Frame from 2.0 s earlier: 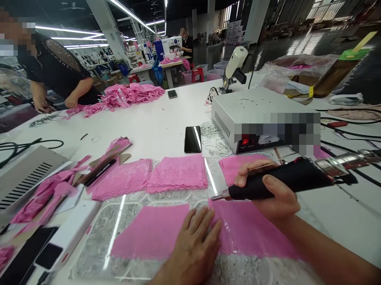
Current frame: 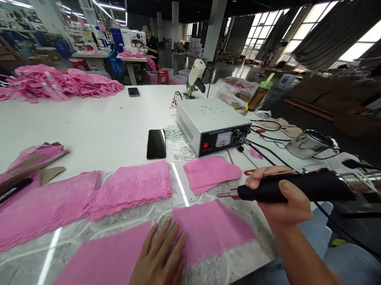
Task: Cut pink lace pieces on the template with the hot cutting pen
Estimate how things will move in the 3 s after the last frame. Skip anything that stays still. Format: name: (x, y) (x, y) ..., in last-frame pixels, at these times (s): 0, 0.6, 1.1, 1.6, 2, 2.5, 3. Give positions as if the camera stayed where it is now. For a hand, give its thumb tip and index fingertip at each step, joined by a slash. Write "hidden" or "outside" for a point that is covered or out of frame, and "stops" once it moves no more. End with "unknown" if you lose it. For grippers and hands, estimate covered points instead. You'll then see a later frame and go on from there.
black hot cutting pen: (298, 187) (304, 198) (300, 196) (287, 200) (282, 199) (260, 203) (249, 209)
left hand: (179, 251)/(187, 235) (176, 250)/(187, 235) (177, 251)/(187, 237) (181, 255)/(188, 239) (182, 256)/(187, 240) (180, 258)/(187, 242) (180, 275)/(185, 265)
right hand: (282, 182)/(269, 176) (289, 192)/(275, 184) (283, 190)/(275, 186) (270, 195)/(260, 188) (262, 194)/(254, 189) (243, 197)/(234, 190) (240, 204)/(230, 197)

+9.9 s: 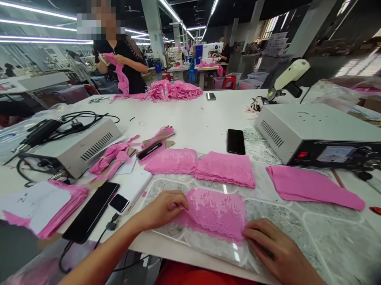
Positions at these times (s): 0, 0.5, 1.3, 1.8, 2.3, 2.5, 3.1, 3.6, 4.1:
pink lined lace panel: (215, 212) (207, 215) (180, 143) (207, 162) (221, 164) (221, 163) (221, 163) (221, 164) (226, 162)
pink lined lace panel: (193, 223) (187, 187) (179, 145) hidden hidden hidden hidden hidden hidden
left hand: (182, 205)/(188, 214) (169, 221)/(175, 221) (152, 142)/(154, 146) (175, 165)/(178, 167) (202, 164)/(200, 163) (201, 160)/(198, 162) (203, 161)/(200, 157) (204, 163)/(202, 162) (218, 172)/(217, 173)
right hand: (250, 237)/(242, 236) (239, 243)/(230, 238) (200, 137)/(202, 143) (216, 159)/(213, 161) (228, 172)/(224, 172) (226, 174)/(224, 172) (226, 172)/(226, 173) (229, 169)/(229, 174) (229, 171)/(229, 177)

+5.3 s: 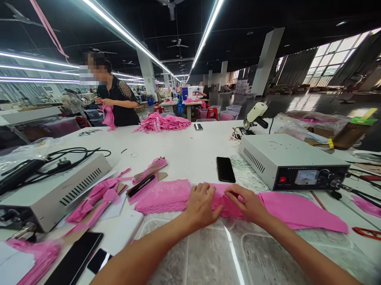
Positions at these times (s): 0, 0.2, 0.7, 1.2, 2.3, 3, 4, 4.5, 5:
sheer pink lace piece: hidden hidden hidden (213, 194) (202, 168) (193, 204) (198, 213) (209, 263) (211, 263)
left hand: (218, 205)/(212, 192) (212, 195)/(209, 190) (205, 181)/(203, 178) (205, 178)/(202, 174) (205, 144)/(199, 144) (183, 180)/(182, 188) (172, 217)/(172, 225) (165, 270)/(173, 263) (172, 263)/(168, 269)
right hand: (227, 193)/(226, 197) (229, 193)/(227, 196) (242, 197)/(233, 195) (211, 204)/(201, 199) (218, 191)/(216, 189) (208, 204)/(209, 204) (221, 224)/(211, 221) outside unknown

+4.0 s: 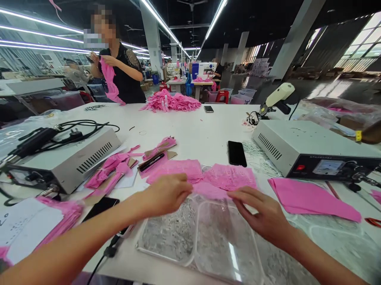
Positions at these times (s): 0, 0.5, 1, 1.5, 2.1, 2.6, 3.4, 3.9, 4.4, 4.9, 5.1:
sheer pink lace piece: (210, 190) (218, 232) (219, 232) (219, 218) stops
sheer pink lace piece: hidden hidden hidden hidden (227, 178) (221, 177) (324, 222) (306, 241) (319, 248) (317, 248) (316, 243)
left hand: (186, 191)/(184, 198) (177, 234)/(184, 229) (183, 229)/(180, 233) (165, 229)/(173, 232) (203, 183)/(205, 186) (202, 185)/(208, 185) (283, 223)/(290, 225) (300, 262)/(319, 262) (307, 254)/(318, 253) (305, 260)/(331, 263) (307, 260)/(335, 265)
right hand: (235, 201)/(226, 198) (238, 255)/(222, 256) unknown

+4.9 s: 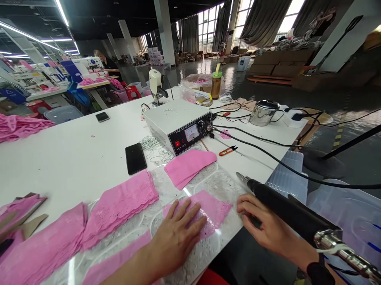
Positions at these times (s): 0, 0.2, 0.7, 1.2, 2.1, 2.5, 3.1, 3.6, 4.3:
sheer pink lace piece: (199, 214) (197, 211) (200, 212) (197, 209) (197, 206) (196, 207) (196, 207) (196, 207) (197, 215)
left hand: (195, 234)/(207, 219) (196, 232)/(209, 219) (197, 231)/(208, 218) (216, 225)/(228, 217) (217, 222)/(233, 209) (215, 222)/(232, 211) (213, 220)/(232, 211) (216, 214)/(228, 206) (195, 248)/(206, 238)
right hand: (240, 211)/(234, 213) (230, 215)/(223, 214) (235, 210)/(230, 212) (237, 209)/(238, 217) (237, 207)/(239, 216) (239, 208)/(241, 218) (237, 207)/(241, 217) (251, 229)/(261, 245) (210, 227)/(213, 237)

